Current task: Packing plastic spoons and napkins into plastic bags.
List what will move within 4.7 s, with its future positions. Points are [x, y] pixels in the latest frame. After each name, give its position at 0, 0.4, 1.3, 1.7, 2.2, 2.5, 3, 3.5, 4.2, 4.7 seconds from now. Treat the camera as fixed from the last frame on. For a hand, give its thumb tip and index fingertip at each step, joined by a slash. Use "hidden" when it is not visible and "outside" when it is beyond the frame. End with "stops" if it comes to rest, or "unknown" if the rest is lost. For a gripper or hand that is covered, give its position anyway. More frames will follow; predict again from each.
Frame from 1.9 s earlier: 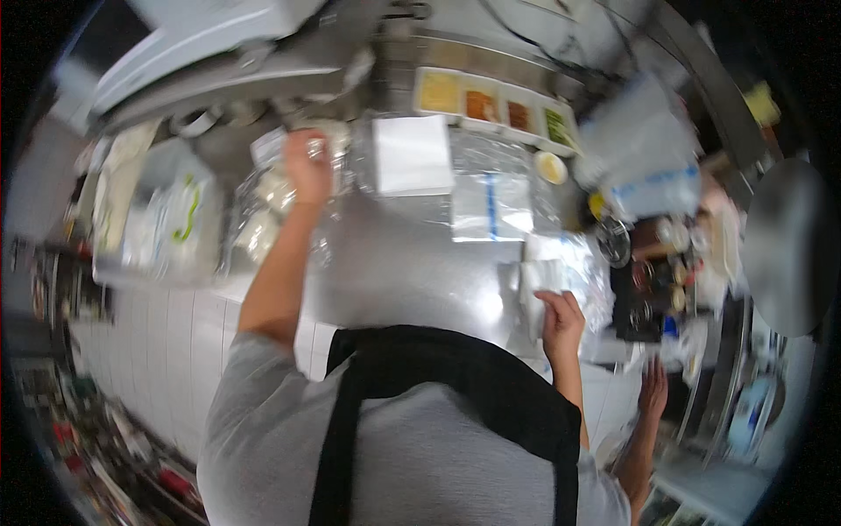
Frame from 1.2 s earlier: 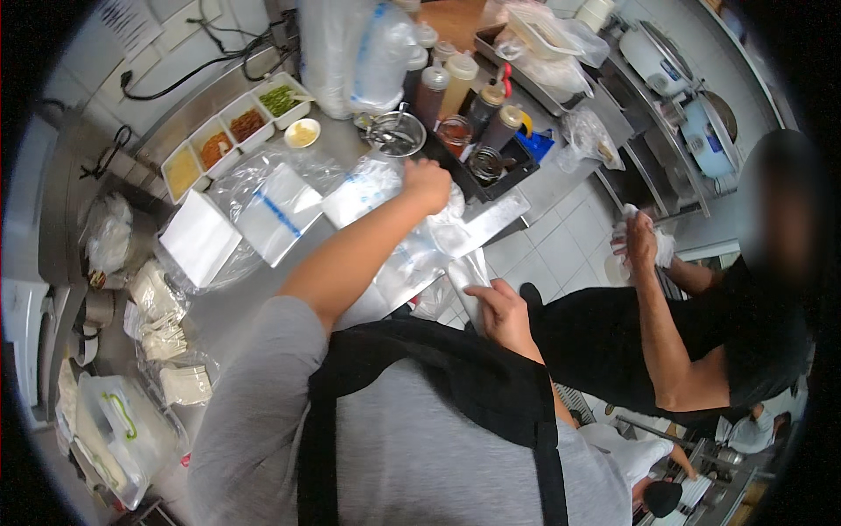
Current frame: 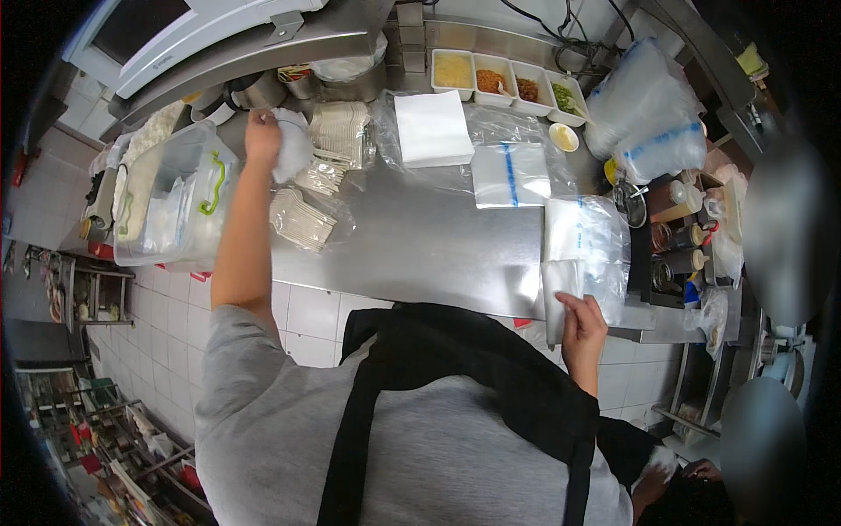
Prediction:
rolled white napkin bundle: [560, 297] [540, 279] [553, 287] [557, 289] [531, 256] [517, 227] [564, 202] [521, 256] [457, 214] [441, 236]
clear plastic bag with blue print: hidden [504, 172] [507, 174] [513, 170] [513, 201] [511, 188] [508, 190] [490, 218] [470, 221] [452, 231]
left hand: [272, 115]/[265, 114] [464, 167]/[466, 159] [493, 175]/[493, 160] [509, 181]/[506, 159] [506, 208]/[505, 188] [515, 178]/[512, 163] [477, 207]/[502, 194] [487, 244]/[519, 207] [513, 308]/[553, 299] [412, 175]/[419, 171]
right hand: [570, 308]/[562, 296] [554, 287]/[545, 275] [565, 297]/[559, 284] [568, 299]/[560, 286] [538, 262]/[533, 249] [524, 204]/[532, 203] [549, 216]/[561, 205] [509, 270]/[509, 246] [472, 218]/[457, 203] [458, 245]/[443, 230]

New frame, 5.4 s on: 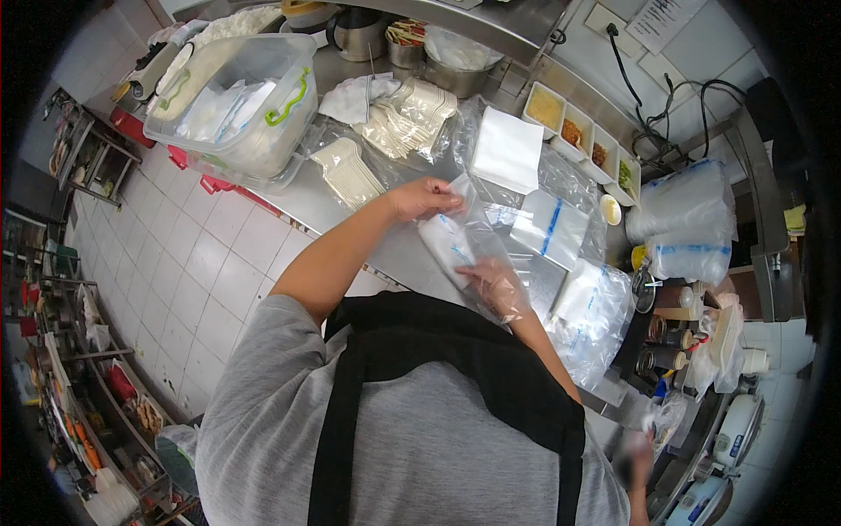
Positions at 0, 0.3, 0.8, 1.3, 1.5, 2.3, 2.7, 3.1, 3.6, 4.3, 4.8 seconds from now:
rolled white napkin bundle: [447, 246] [440, 246] [443, 234] [502, 222] [506, 226] [573, 304] hidden hidden hidden hidden hidden
clear plastic bag with blue print: [470, 250] [465, 250] [476, 238] [572, 240] [584, 252] [608, 317] [598, 290] stops
white paper napkin: [507, 151] [507, 151] [507, 151] [507, 151] [507, 151] [507, 151] [507, 151] [507, 151] [507, 151] [509, 150] [448, 235]
left hand: [457, 212]/[462, 209] [443, 219]/[451, 209] [434, 196]/[440, 187] [502, 174]/[508, 167] [518, 180]/[521, 175] [619, 280]/[633, 259] [395, 131]/[396, 116] [352, 115]/[350, 109] [455, 237]/[463, 210] [494, 286]/[512, 266] [378, 207]/[387, 198]
right hand: [478, 279]/[463, 272] [474, 278]/[457, 268] [488, 277]/[488, 233] [527, 315]/[553, 295] [543, 336]/[564, 328] [559, 307]/[583, 287] [566, 280]/[585, 263] [538, 255]/[549, 236] [522, 187]/[523, 174] [525, 180]/[523, 177] [449, 248]/[453, 243]

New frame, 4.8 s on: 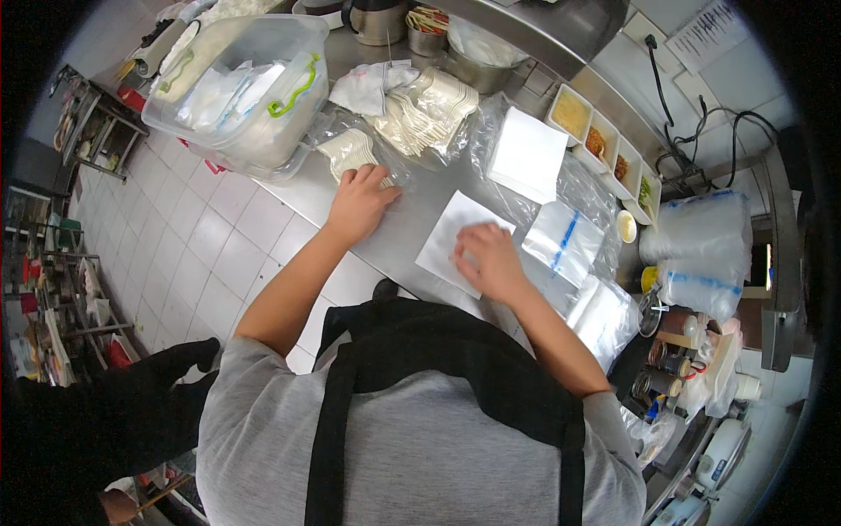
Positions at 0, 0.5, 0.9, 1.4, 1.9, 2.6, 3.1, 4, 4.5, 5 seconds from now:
clear plastic bag with blue print: hidden hidden hidden hidden hidden hidden hidden [537, 323] [548, 312] [524, 295]
white paper napkin: [457, 241] [460, 252] [460, 252] [460, 252] [460, 252] [478, 229] [473, 231] [607, 338] [595, 314] [600, 301]
cream plastic spoon: hidden hidden [459, 185] [455, 191] [475, 214] hidden hidden hidden hidden hidden
cream plastic fork: hidden hidden [397, 215] [426, 194] [470, 211] hidden hidden hidden hidden hidden
left hand: [385, 203]/[395, 194] [411, 229]/[420, 220] [362, 232]/[357, 225] [413, 245]/[410, 243] [432, 275]/[438, 264] [466, 221]/[464, 206] [462, 215]/[465, 204] [523, 324]/[538, 312] [544, 296]/[543, 303] [527, 271]/[525, 267]
right hand: [457, 254]/[461, 249] [435, 158]/[443, 160] [486, 223]/[492, 216] [454, 209]/[458, 210] [483, 229]/[487, 227] [480, 235]/[488, 230] [484, 223]/[488, 205] [613, 349]/[610, 336] [578, 322]/[584, 318] [568, 310]/[582, 312]

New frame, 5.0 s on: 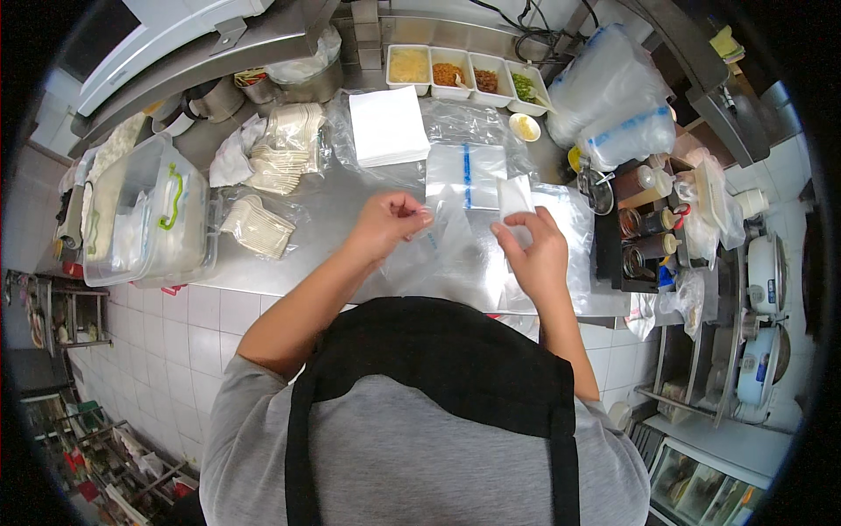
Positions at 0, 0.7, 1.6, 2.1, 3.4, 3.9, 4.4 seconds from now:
clear plastic bag with blue print: [431, 247] [454, 257] [485, 264] [513, 192] [458, 251] [452, 247] [549, 248]
white paper napkin: [516, 208] [490, 242] [540, 223] [526, 223] [429, 229] [428, 233] [528, 226]
left hand: [432, 224]/[428, 221] [488, 252]/[464, 250] [458, 239]/[474, 223] [522, 280]/[555, 250] [417, 221]/[425, 190] [424, 205]/[427, 198] [547, 194]/[543, 191]
right hand: [489, 235]/[507, 228] [471, 265]/[477, 254] [516, 248]/[526, 233] [518, 257]/[517, 228] [449, 262]/[440, 250] [451, 278]/[446, 235] [585, 302]/[602, 278]

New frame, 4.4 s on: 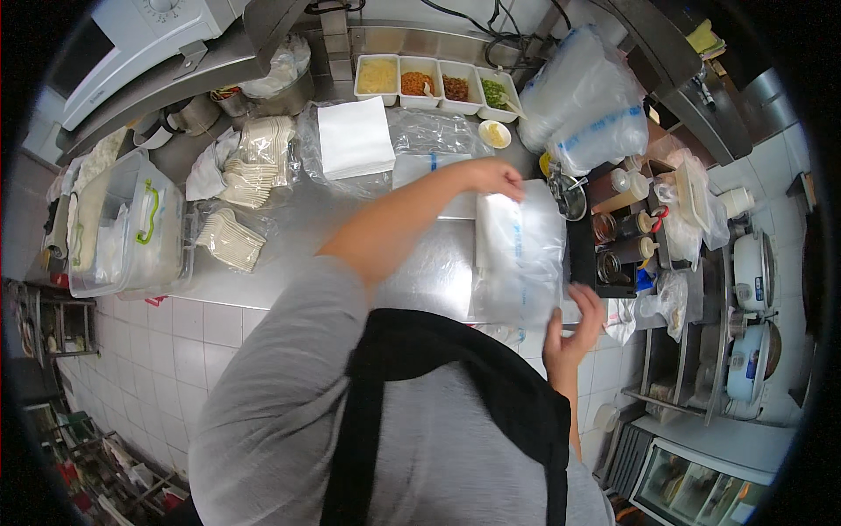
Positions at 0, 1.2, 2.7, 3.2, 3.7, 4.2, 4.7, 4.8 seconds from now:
white paper napkin: [355, 138] [361, 135] [364, 251] stops
cream plastic spoon: hidden hidden [346, 196] [344, 192] [375, 191] [390, 201] [393, 216] [369, 222]
left hand: [520, 203]/[517, 199] [362, 167]/[363, 155] [279, 236]/[279, 232] [278, 237]/[281, 231] [280, 229]/[282, 215] [269, 233]/[273, 223] [320, 266]/[317, 258] [329, 273]/[324, 268]
right hand: [557, 311]/[575, 286] [458, 231]/[465, 188] [373, 205]/[382, 199] [367, 204]/[370, 201] [391, 217]/[393, 210] [405, 230]/[409, 223] [382, 235]/[374, 230] [362, 238]/[351, 238]

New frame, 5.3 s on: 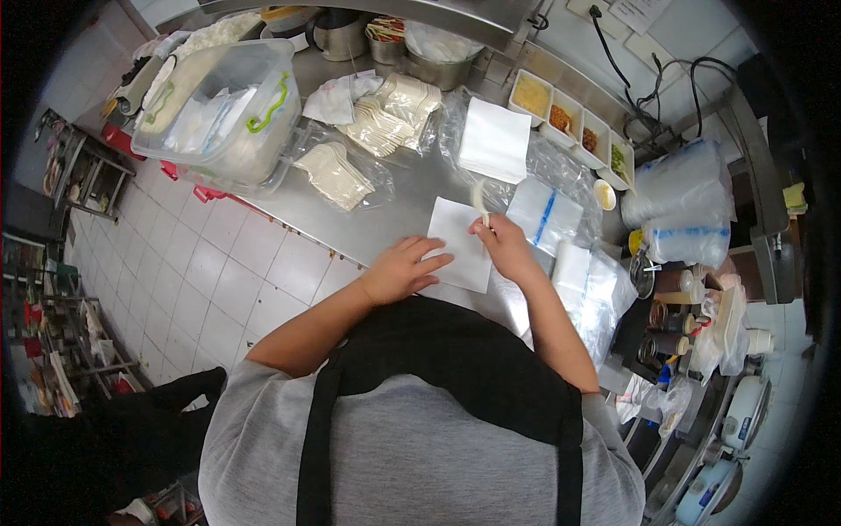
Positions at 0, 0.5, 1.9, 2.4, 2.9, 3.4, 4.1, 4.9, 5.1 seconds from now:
white paper napkin: [459, 245] [459, 245] [459, 245] [461, 218] [461, 223] [512, 252] [568, 286] [543, 262] [581, 220]
cream plastic spoon: [481, 210] [460, 230] [458, 224] hidden hidden hidden hidden hidden hidden
cream plastic fork: [481, 213] [454, 236] [456, 225] hidden hidden hidden hidden hidden hidden
clear plastic bag with blue print: hidden [544, 215] [544, 215] [544, 215] [544, 215] [544, 215] [547, 218] [548, 234] [567, 205]
crumpled white cloth: [338, 99] [338, 99] [338, 99] [338, 99] [338, 99] [337, 93] [365, 92] stops
left hand: [436, 276]/[444, 263] [423, 281]/[429, 274] [417, 276]/[422, 270] [441, 214]/[440, 205] [441, 210]/[443, 200] [338, 126]/[334, 115] [540, 219]/[545, 212] [538, 245]/[563, 229] [561, 181]/[585, 178]
right hand: [473, 231]/[470, 234] [470, 247]/[477, 238] [472, 236]/[474, 230] [470, 229]/[476, 220] [468, 210]/[469, 196] [522, 257]/[526, 244] [570, 314]/[577, 306] [554, 245]/[550, 247] [571, 224]/[575, 222]

